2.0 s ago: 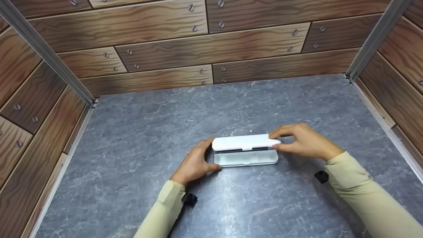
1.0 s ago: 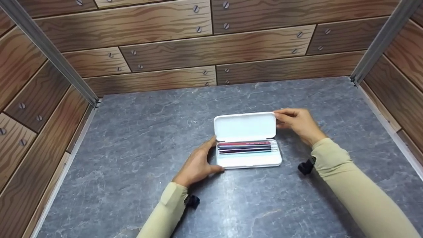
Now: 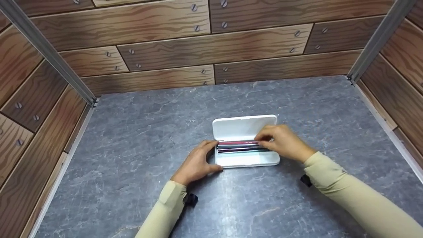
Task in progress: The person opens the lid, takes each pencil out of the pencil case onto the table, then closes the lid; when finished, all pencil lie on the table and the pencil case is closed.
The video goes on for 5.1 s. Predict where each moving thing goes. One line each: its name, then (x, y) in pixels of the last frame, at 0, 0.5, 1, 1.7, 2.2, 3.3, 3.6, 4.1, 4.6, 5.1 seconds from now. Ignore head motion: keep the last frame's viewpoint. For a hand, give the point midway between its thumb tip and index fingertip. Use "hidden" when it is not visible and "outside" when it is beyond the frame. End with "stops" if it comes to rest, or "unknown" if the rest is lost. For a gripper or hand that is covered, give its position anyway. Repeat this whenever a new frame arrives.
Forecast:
red pencil: (245, 142) (245, 142) (244, 145) (273, 120) (289, 141) (287, 147) (284, 151) stops
right hand: (261, 144) (259, 147) (259, 148) (285, 134) (294, 149) (292, 154) (280, 139) (256, 146) (258, 150) (258, 150)

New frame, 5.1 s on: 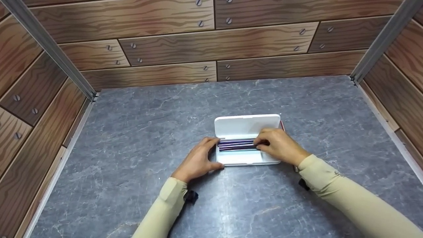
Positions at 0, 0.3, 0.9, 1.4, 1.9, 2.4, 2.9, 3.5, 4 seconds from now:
black pencil: (245, 147) (244, 147) (259, 133) (297, 128) (296, 144) (294, 145) (293, 145) (286, 125) (286, 125)
right hand: (260, 149) (260, 149) (270, 140) (301, 139) (299, 152) (298, 153) (298, 152) (276, 132) (263, 139)

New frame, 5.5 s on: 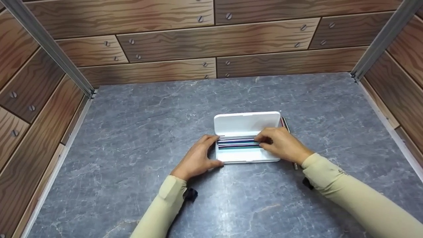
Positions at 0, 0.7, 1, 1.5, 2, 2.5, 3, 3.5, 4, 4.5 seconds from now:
teal pencil: hidden (247, 143) (247, 144) (249, 143) (283, 124) (305, 125) (304, 139) (304, 142) (302, 142) (296, 128)
right hand: (262, 146) (262, 147) (262, 148) (263, 147) (286, 133) (306, 136) (306, 147) (303, 151) (302, 150) (285, 136)

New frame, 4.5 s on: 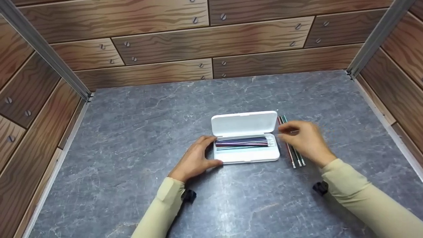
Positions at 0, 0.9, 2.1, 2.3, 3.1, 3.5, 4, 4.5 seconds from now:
dark navy pencil: hidden hidden (242, 139) (243, 135) (281, 117) (298, 125) (302, 137) (298, 137)
right hand: (282, 135) (258, 145) (259, 146) (260, 142) (291, 128) (306, 135) (309, 146) (305, 147)

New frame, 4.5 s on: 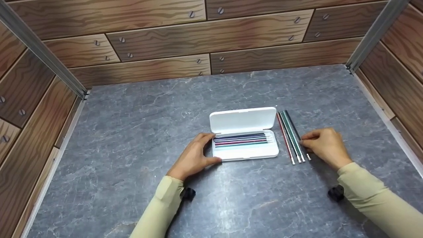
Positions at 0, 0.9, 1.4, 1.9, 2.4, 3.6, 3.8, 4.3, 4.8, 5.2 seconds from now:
dark navy pencil: (297, 135) (287, 120) stops
dark blue pencil: hidden hidden hidden (242, 138) (243, 139) (302, 117) (303, 125) (301, 133) (296, 124) (296, 124)
right hand: (304, 143) (274, 134) (260, 141) (261, 142) (261, 143) (309, 133) (310, 139) (309, 144) (307, 133) (279, 126)

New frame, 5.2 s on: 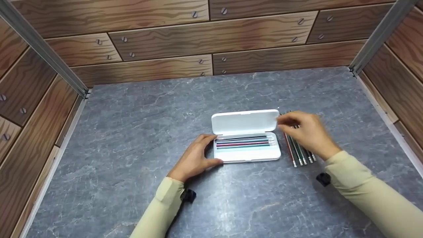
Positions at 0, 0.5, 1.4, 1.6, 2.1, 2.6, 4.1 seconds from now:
teal pencil: hidden hidden hidden hidden (244, 141) (244, 141) (289, 123)
right hand: (281, 128) (265, 143) (264, 144) (265, 145) (264, 145) (263, 144) (297, 135)

